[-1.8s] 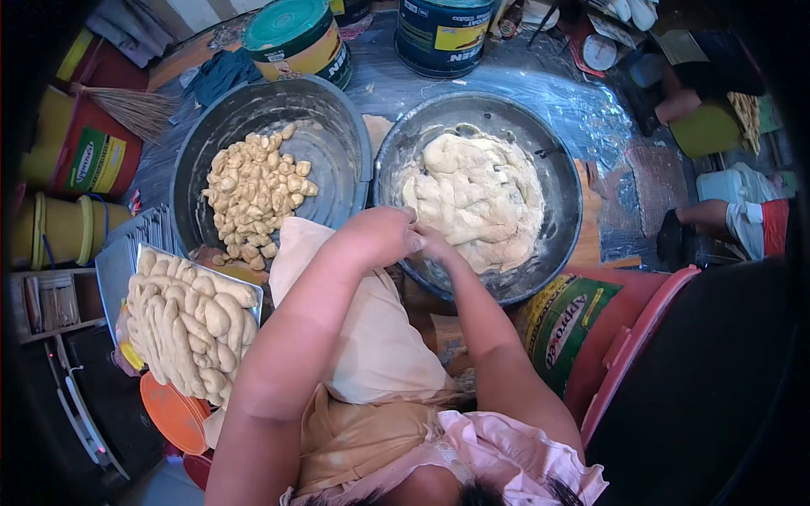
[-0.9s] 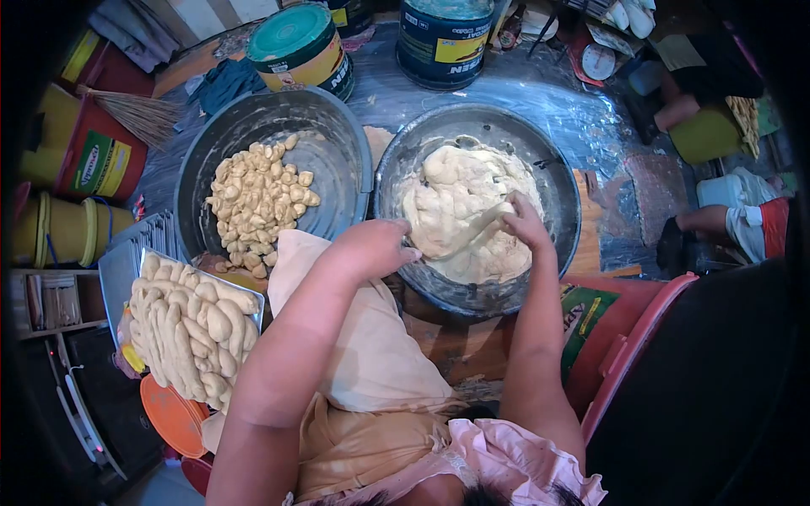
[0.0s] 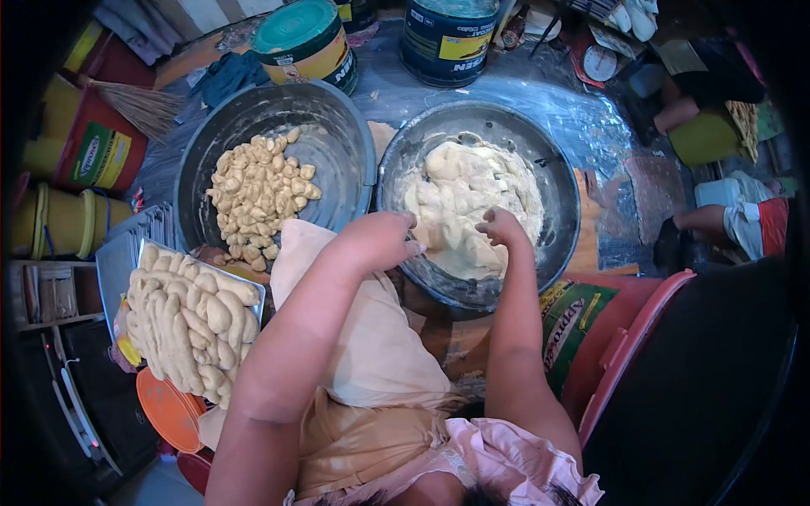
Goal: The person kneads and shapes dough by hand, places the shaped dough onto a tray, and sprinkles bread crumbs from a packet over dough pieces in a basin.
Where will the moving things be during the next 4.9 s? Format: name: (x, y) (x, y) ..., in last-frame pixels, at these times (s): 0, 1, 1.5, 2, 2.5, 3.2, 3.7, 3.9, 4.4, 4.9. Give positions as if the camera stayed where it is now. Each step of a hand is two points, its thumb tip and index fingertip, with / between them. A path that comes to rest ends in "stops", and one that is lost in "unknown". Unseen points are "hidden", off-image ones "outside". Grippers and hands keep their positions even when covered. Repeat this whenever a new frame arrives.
long dough rope: (453, 243) (439, 239) (439, 154) (443, 237) (396, 86) (82, 288) (143, 422) (154, 429) (140, 423) (104, 331)
left hand: (420, 247)/(407, 227) (397, 254)/(387, 224) (440, 180)/(443, 179) (443, 262)/(438, 253) (441, 181)/(401, 107) unknown
right hand: (477, 227)/(486, 221) (446, 242)/(452, 237) (411, 238)/(405, 230) (479, 229)/(460, 235) (396, 256)/(398, 239) (205, 250)/(188, 210) (115, 307)/(107, 306) (133, 310)/(124, 307) (140, 319)/(129, 313) (136, 408)/(129, 388)

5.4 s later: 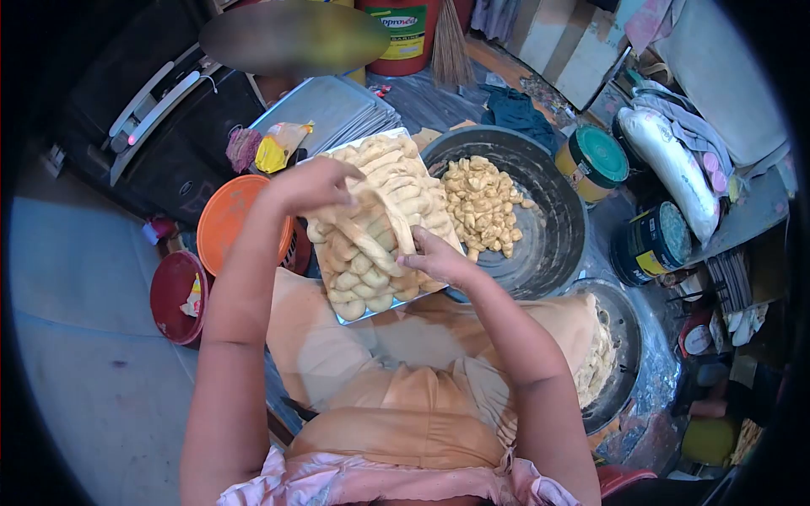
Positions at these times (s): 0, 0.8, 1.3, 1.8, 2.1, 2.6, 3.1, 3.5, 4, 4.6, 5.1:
long dough rope: (373, 228) (364, 226) (362, 224) (371, 232) (393, 222) stops
left hand: (352, 200)/(356, 177) (359, 169)/(357, 152) (341, 183)/(335, 167) (381, 213)/(378, 194) (506, 207)/(508, 181) (581, 347)/(577, 329) (603, 352)/(602, 337) (597, 350)/(595, 335) (596, 356)/(596, 344) stops
right hand: (399, 259)/(397, 237) (415, 243)/(419, 220) (374, 204)/(378, 176) (394, 258)/(399, 223) (546, 224)/(556, 198) (552, 387)/(556, 391) (533, 344)/(528, 350) (575, 400)/(570, 409) (590, 388)/(597, 395) (587, 375)/(587, 384) (573, 388)/(572, 390)

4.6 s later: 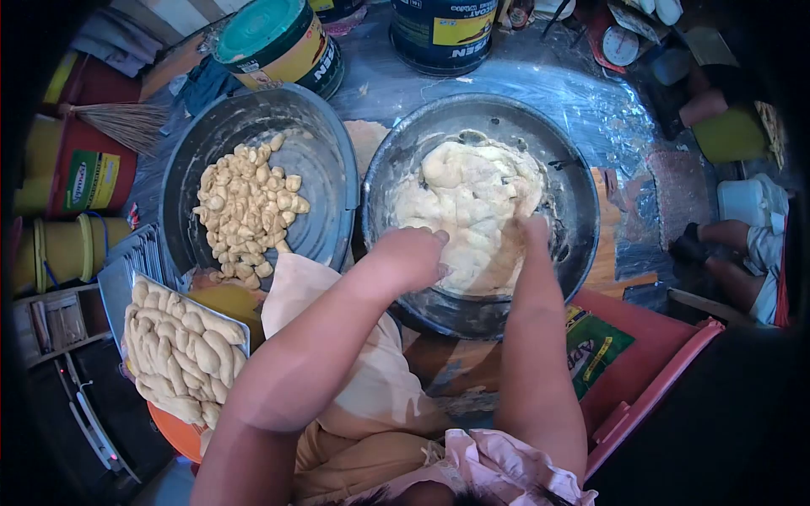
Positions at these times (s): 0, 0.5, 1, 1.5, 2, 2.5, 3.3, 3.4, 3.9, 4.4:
long dough rope: hidden (501, 204) (496, 187) (498, 177) (510, 181) (459, 231) (449, 238) (449, 238) (441, 246) (521, 227)
large mass of dough: (468, 215) (450, 215) (450, 215) (450, 215) (450, 215) (438, 238) (462, 288) stops
left hand: (444, 269)/(437, 244) (436, 275)/(429, 248) (430, 274)/(422, 243) (428, 277)/(422, 248) (419, 276)/(414, 246) (422, 283)/(408, 241) (436, 219)/(437, 213) (434, 207)/(433, 197) (428, 200)/(429, 196) (465, 245)/(455, 209)
right hand: (518, 215)/(530, 218) (508, 256)/(513, 251) (478, 218)/(509, 203) (486, 196)/(507, 192) (533, 188)/(525, 183) (489, 196)/(467, 191) (457, 239)/(452, 237) (467, 250)/(465, 244) (442, 302)/(457, 286) (569, 208)/(542, 196)

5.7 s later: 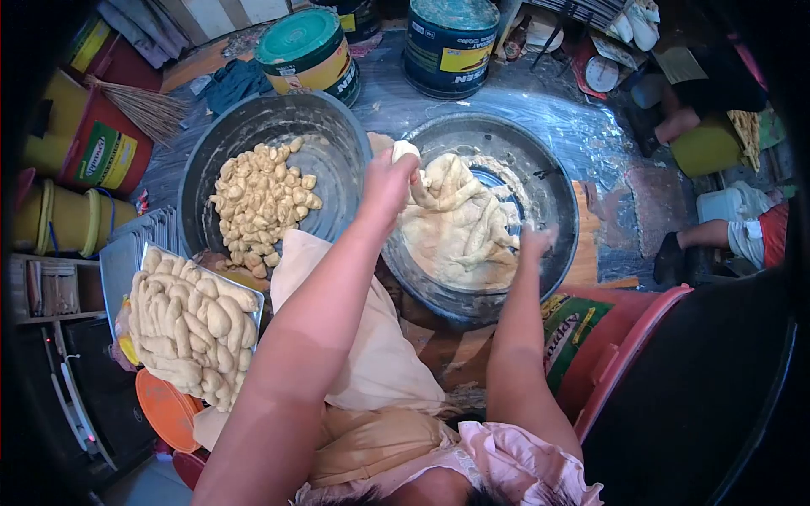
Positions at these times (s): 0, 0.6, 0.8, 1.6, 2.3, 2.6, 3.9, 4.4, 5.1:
long dough rope: (418, 180) (455, 171) (472, 222) (438, 209) (425, 173) (417, 169) (489, 157) (456, 238) (457, 213)
left hand: (416, 161)/(416, 161) (422, 196)/(418, 181) (410, 246)/(404, 234) (413, 237)/(408, 214) (435, 203)/(417, 175) (428, 183)/(424, 176) (430, 176)/(436, 163) (425, 235)/(420, 201) (430, 235)/(425, 208)
right hand: (524, 222)/(556, 221) (485, 168)/(488, 160) (493, 196)/(489, 185) (442, 215)/(454, 204) (428, 171)/(409, 163) (435, 164)/(428, 173) (560, 127)/(580, 122) (478, 280)/(500, 275) (504, 259)/(517, 252)

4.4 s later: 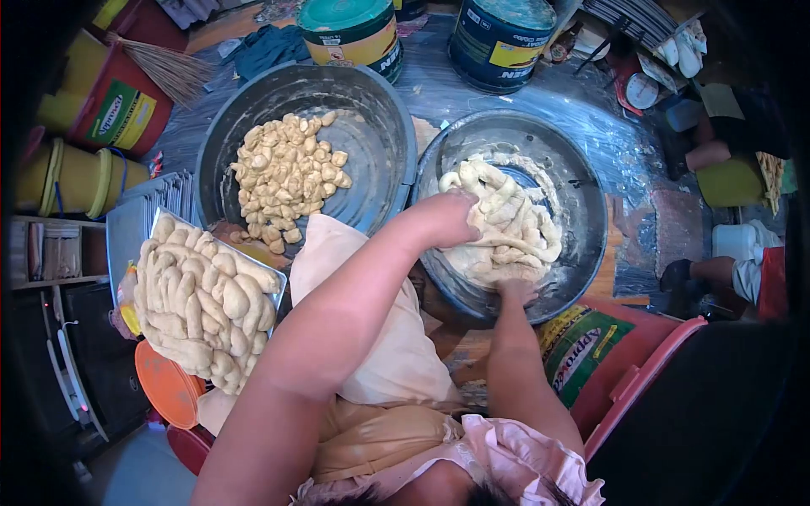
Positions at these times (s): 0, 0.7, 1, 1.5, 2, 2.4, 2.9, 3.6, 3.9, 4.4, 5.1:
long dough rope: (506, 243) (511, 218) (512, 219) (505, 227) (485, 215) (489, 222) (482, 231) (659, 249) (510, 154) (115, 94) (67, 342)
large mass of dough: (501, 228) (501, 215) (497, 213) (486, 218) stops
left hand: (477, 237)/(472, 199) (484, 237)/(478, 207) (483, 234)/(476, 204) (476, 231)/(468, 200) (468, 219)/(460, 190) (473, 219)/(464, 191) (461, 271)/(482, 208) (505, 297)/(506, 268) (537, 322)/(538, 244) unknown
right hand: (503, 281)/(524, 278) (531, 263)/(544, 258) (486, 266)/(492, 267) (442, 251)/(437, 251) (481, 210)/(477, 205) (458, 225)/(474, 210) (469, 257)/(466, 238) unknown

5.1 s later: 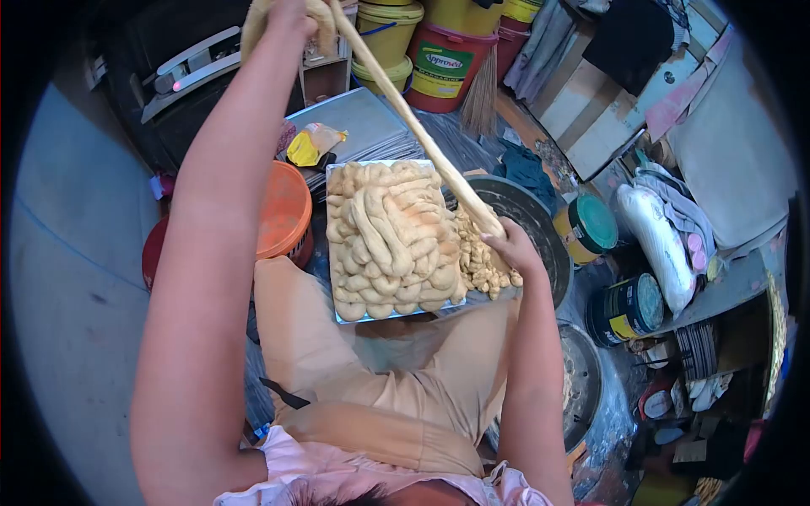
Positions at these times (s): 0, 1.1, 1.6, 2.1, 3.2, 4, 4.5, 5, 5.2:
long dough rope: (399, 108) (417, 195) (438, 171) (422, 188) (400, 152) (375, 187) (391, 183) (393, 187) (404, 191)
left hand: outside (411, 245)/(411, 242) (412, 160)/(416, 154) (367, 168)/(370, 161) (384, 101)/(395, 98) (339, 228)/(346, 219) (395, 217)/(382, 201) (378, 228)/(375, 201) (410, 211)/(414, 183)
right hand: (482, 239)/(489, 228) (426, 227)/(429, 198) (436, 220)/(439, 212) (446, 245)/(449, 231) (426, 213)/(436, 200) (365, 272)/(364, 257) (401, 194)/(426, 179) (427, 181)/(433, 170) (439, 205)/(446, 199)

